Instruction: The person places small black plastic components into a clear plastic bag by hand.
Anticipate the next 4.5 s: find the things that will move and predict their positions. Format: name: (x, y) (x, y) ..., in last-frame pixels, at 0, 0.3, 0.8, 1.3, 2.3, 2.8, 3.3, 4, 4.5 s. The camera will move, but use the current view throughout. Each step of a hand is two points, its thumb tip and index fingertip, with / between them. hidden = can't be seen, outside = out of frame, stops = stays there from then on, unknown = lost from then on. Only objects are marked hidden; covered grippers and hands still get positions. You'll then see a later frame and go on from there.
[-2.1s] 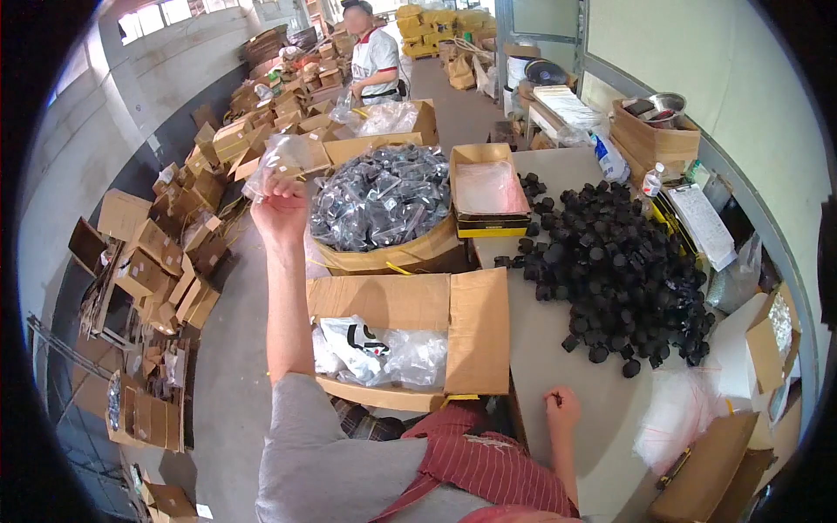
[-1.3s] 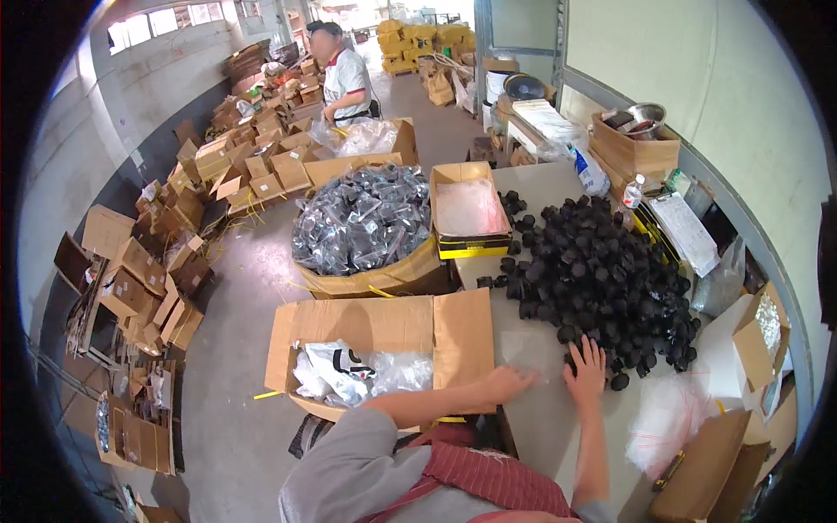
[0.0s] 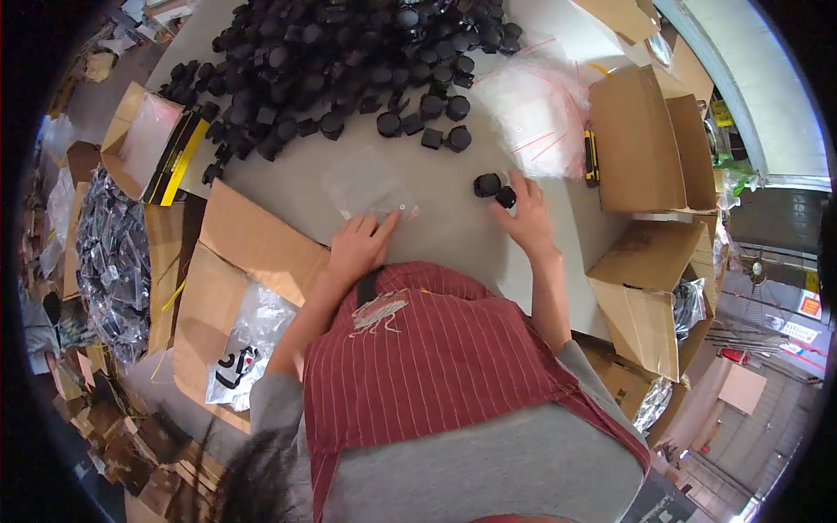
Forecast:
clear zip bag: (370, 186) (366, 180) (354, 178) (356, 182) (356, 186) (342, 179) (337, 179) (320, 175) (321, 176)
black caster wheel: (494, 190) (437, 207) (448, 170) (425, 192) (404, 213) (367, 182) (342, 178) (323, 178) (323, 178)
left hand: (380, 235)/(397, 210) (393, 214)/(398, 193) (387, 210)/(383, 189) (383, 211)/(382, 203) (385, 216)/(389, 192) (375, 217)/(378, 192) (363, 207)/(354, 186) (355, 211)/(349, 192) (366, 207)/(357, 198)
right hand: (501, 207)/(514, 172) (442, 225)/(444, 205) (450, 185)/(465, 154) (428, 213)/(424, 192) (413, 225)/(400, 196) (377, 211)/(376, 194) (393, 224)/(370, 206) (358, 228)/(344, 205) (352, 211)/(337, 183)

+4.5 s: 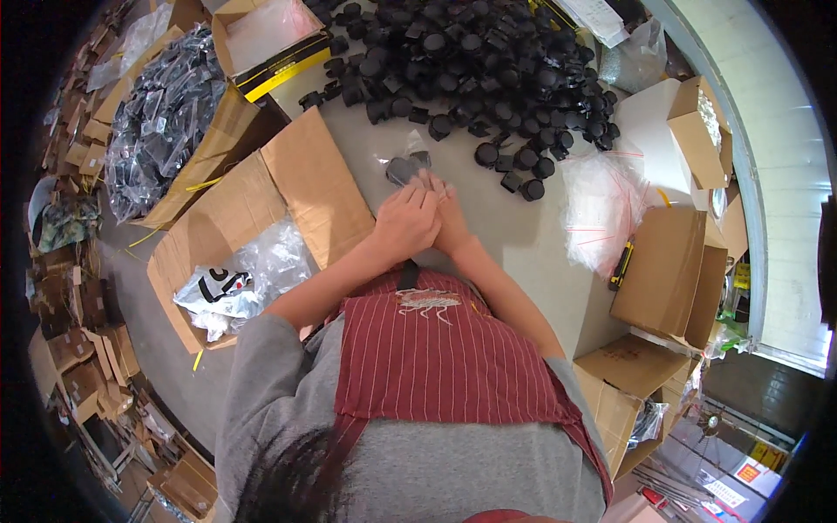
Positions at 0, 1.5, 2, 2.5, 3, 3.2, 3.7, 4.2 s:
clear zip bag: (405, 165) (413, 177) (414, 178) (417, 182) (417, 182) (417, 182) (416, 185) (423, 182)
black caster wheel: (523, 187) (480, 217) (517, 228) (454, 232) (449, 208) (446, 214) (440, 203) (439, 187)
left hand: (433, 213)/(431, 202) (420, 213)/(413, 210) (420, 216)/(413, 213) (425, 219)/(419, 214) (430, 221)/(427, 216) stops
right hand: (411, 209)/(412, 179) (483, 232)/(478, 214) (516, 230)/(529, 215) (456, 239)/(460, 218) (447, 219)/(457, 200) (442, 222)/(449, 209) (444, 228)/(449, 209) (438, 227)/(441, 219)

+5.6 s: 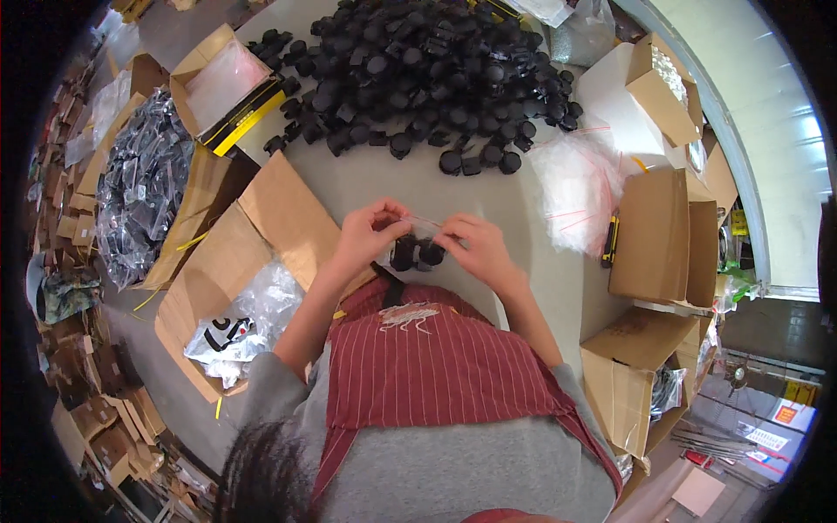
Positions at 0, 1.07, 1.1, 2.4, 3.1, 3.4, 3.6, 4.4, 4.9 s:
clear zip bag: (417, 245) (478, 261) (483, 263) (662, 354) hidden hidden hidden hidden hidden
black caster wheel: (404, 252) (465, 267) (468, 263) (647, 356) hidden hidden hidden hidden hidden
black caster wheel: (429, 254) (481, 275) (490, 275) (660, 370) hidden hidden hidden hidden hidden
clear zip bag: hidden hidden hidden hidden (563, 212) (558, 231) (555, 238) (472, 257) (471, 252)
left hand: (408, 225)/(407, 219) (473, 240)/(476, 238) (480, 234)/(480, 232) (586, 232)/(583, 232) (559, 204)/(554, 202) (558, 225)/(551, 220) (534, 202)/(528, 207) (488, 254)/(480, 272) (466, 246)/(462, 256)
right hand: (441, 240)/(444, 234) (493, 266)/(496, 258) (499, 268)/(504, 260) (653, 380)/(658, 370) (542, 253)/(543, 243) (552, 240)/(550, 241) (560, 249)/(556, 246) (475, 266)/(470, 272) (473, 253)/(470, 267)

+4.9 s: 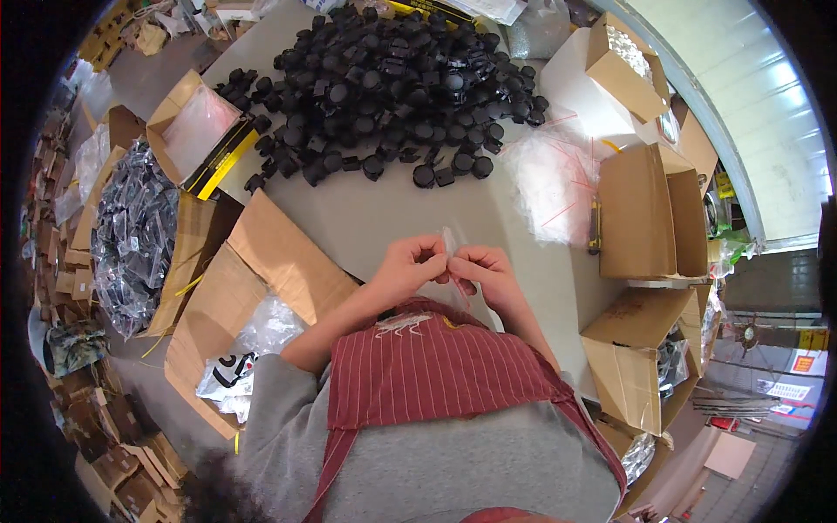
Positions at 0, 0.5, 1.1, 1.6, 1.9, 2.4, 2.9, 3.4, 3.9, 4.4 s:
clear zip bag: (452, 261) (415, 206) (332, 186) (374, 214) (384, 219) (402, 233) (399, 230) (388, 227) (383, 216) (394, 221)
black caster wheel: (483, 166) (483, 166) (482, 165) (496, 230) (496, 233) (428, 256) (425, 245) (402, 236) (401, 223) (394, 216)
left hand: (446, 257)/(444, 267) (436, 257)/(426, 252) (323, 199)/(324, 183) (358, 241)/(361, 219) (382, 247)/(381, 239) (402, 261)/(400, 250) (408, 257)/(406, 245) (399, 253)/(396, 243) (393, 254)/(392, 244) (393, 250)/(388, 232)
right hand: (454, 262)/(454, 277) (454, 246)/(448, 223) (467, 173)/(478, 149) (510, 223)/(496, 210) (504, 233)/(510, 211) (431, 266)/(430, 251) (430, 250)/(425, 237) (412, 260)/(410, 236) (402, 250)/(405, 238) (414, 262)/(399, 243)

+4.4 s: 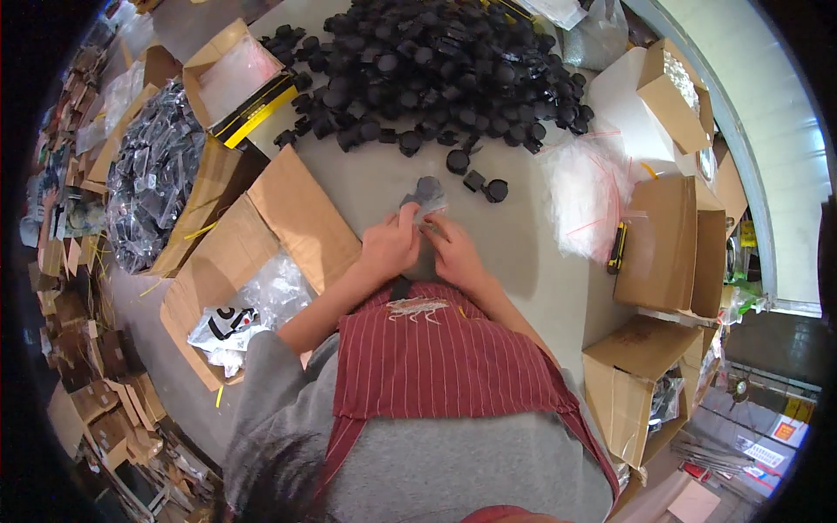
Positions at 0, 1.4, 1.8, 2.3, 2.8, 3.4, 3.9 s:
clear zip bag: (421, 200) (394, 191) (394, 197) (397, 201) stops
black caster wheel: (422, 195) (387, 180) (383, 180) (384, 178) (385, 179) (387, 179) (388, 185)
black caster wheel: (487, 187) (487, 187) (476, 181) (474, 216) (467, 233) (487, 221) (435, 227)
left hand: (414, 229)/(414, 210) (431, 236)/(441, 215) (396, 243)/(394, 216) (394, 241)/(381, 224) (399, 240)/(388, 238) (410, 235)/(397, 233) (416, 243)/(406, 237)
right hand: (433, 245)/(422, 224) (409, 229)/(400, 198) (470, 207)/(463, 184) (497, 222)/(502, 206) (471, 241)/(469, 228) (478, 220)/(488, 208) (454, 222)/(443, 216)

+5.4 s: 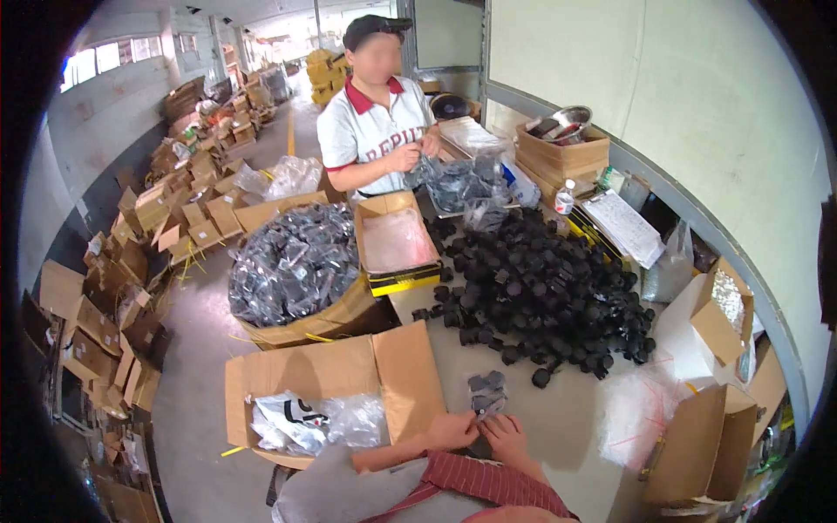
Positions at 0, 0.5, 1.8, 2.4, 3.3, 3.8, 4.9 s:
clear zip bag: (488, 395) (487, 391) (507, 437) (511, 446) (520, 434) (526, 426) hidden
black caster wheel: (485, 384) (482, 383) (500, 431) (502, 441) (511, 429) (516, 421) hidden
black caster wheel: (487, 401) (491, 396) (509, 439) (507, 454) (522, 440) (531, 431) hidden
left hand: (475, 428)/(469, 423) (473, 399)/(467, 395) (499, 420)/(503, 414) (506, 416)/(508, 416) (512, 433)/(515, 427) (514, 396)/(516, 398) (515, 430)/(522, 420)
right hand: (489, 438)/(481, 425) (507, 421)/(506, 414) (535, 453)/(539, 452) (531, 472)/(527, 458) (522, 436)/(525, 430) (557, 446)/(563, 446) (652, 478)/(659, 464)

